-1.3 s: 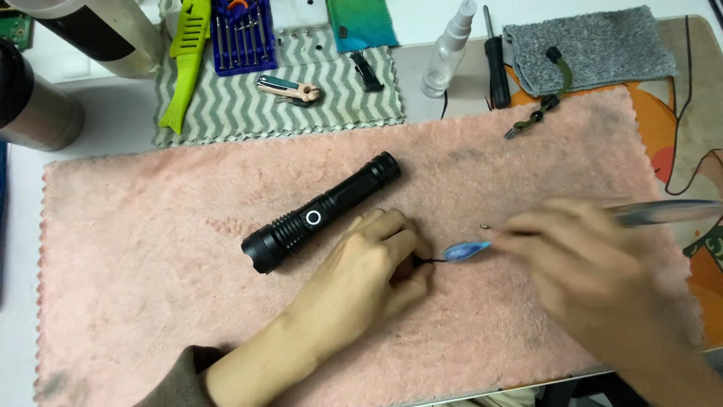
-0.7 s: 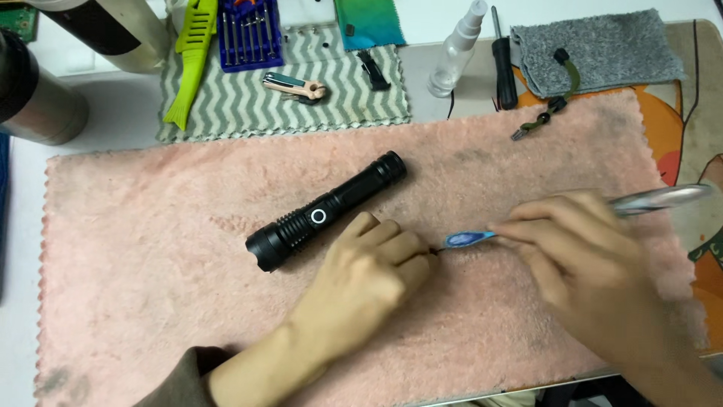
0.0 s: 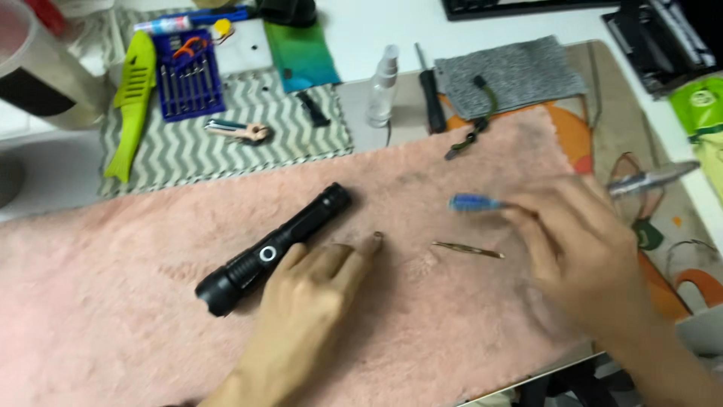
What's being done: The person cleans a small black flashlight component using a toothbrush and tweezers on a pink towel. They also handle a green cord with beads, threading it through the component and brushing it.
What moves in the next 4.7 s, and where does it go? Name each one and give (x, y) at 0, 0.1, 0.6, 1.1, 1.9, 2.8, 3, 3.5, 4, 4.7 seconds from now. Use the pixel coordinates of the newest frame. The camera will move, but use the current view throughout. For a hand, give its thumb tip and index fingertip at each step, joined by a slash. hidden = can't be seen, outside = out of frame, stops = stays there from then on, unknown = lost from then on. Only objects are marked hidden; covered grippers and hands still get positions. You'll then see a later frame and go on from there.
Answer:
blue and silver toothbrush: (574, 197) (567, 191) (528, 168) (568, 234) (484, 225) outside outside (657, 252) (562, 309) (520, 283)
green cord with black beads: (480, 123) (480, 123) (484, 151) (424, 260) (364, 295) (361, 294) (363, 294) (467, 337) (462, 328) (450, 322)
gold metal tweezers: (469, 249) (469, 249) (469, 249) (469, 249) (429, 204) (313, 91) (294, 73) (294, 73) (294, 73) hidden
left hand: (336, 279)/(367, 235) (338, 275)/(370, 235) (393, 274)/(401, 240) (397, 323)/(406, 305) (343, 340)/(337, 322) (331, 341)/(322, 319) (334, 343)/(327, 327) (458, 359)/(464, 335) (389, 357)/(374, 338) (393, 341)/(388, 328)
right hand: (508, 216)/(503, 199) (498, 201)/(515, 155) (478, 181)/(473, 162) (494, 238)/(484, 229) (434, 226)/(440, 215) (272, 42)/(289, 27) (270, 6)/outside (613, 249)/(601, 227) (513, 323)/(508, 301) (455, 311)/(463, 298)

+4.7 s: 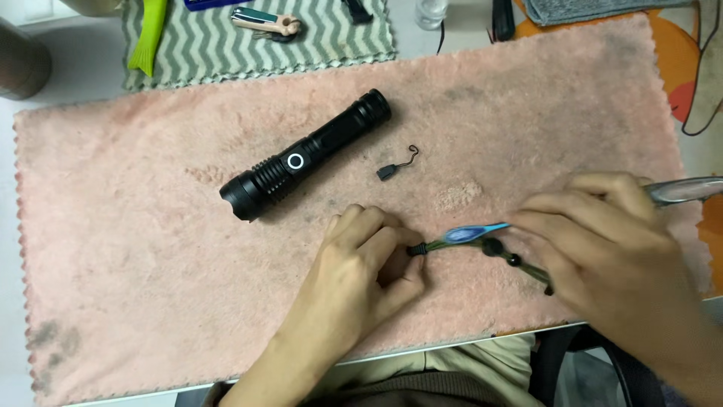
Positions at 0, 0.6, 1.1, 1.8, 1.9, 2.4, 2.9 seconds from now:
blue and silver toothbrush: (585, 210) (605, 196) (575, 192) (542, 218) (546, 218) (542, 230) (568, 219)
green cord with black beads: (490, 248) (487, 261) (488, 261) (479, 288) (478, 290) (483, 288) (489, 289)
left hand: (424, 259)/(421, 246) (416, 250)/(415, 247) (395, 262)/(413, 238) (411, 279)/(410, 268) (411, 273)/(396, 279) (412, 273)/(410, 219) (416, 275)/(430, 259)
right hand: (498, 237)/(510, 223) (550, 198)/(547, 193) (504, 219)/(500, 202) (480, 238)/(478, 227) (483, 244)/(481, 233) (489, 255)/(470, 241) (502, 253)/(489, 237)

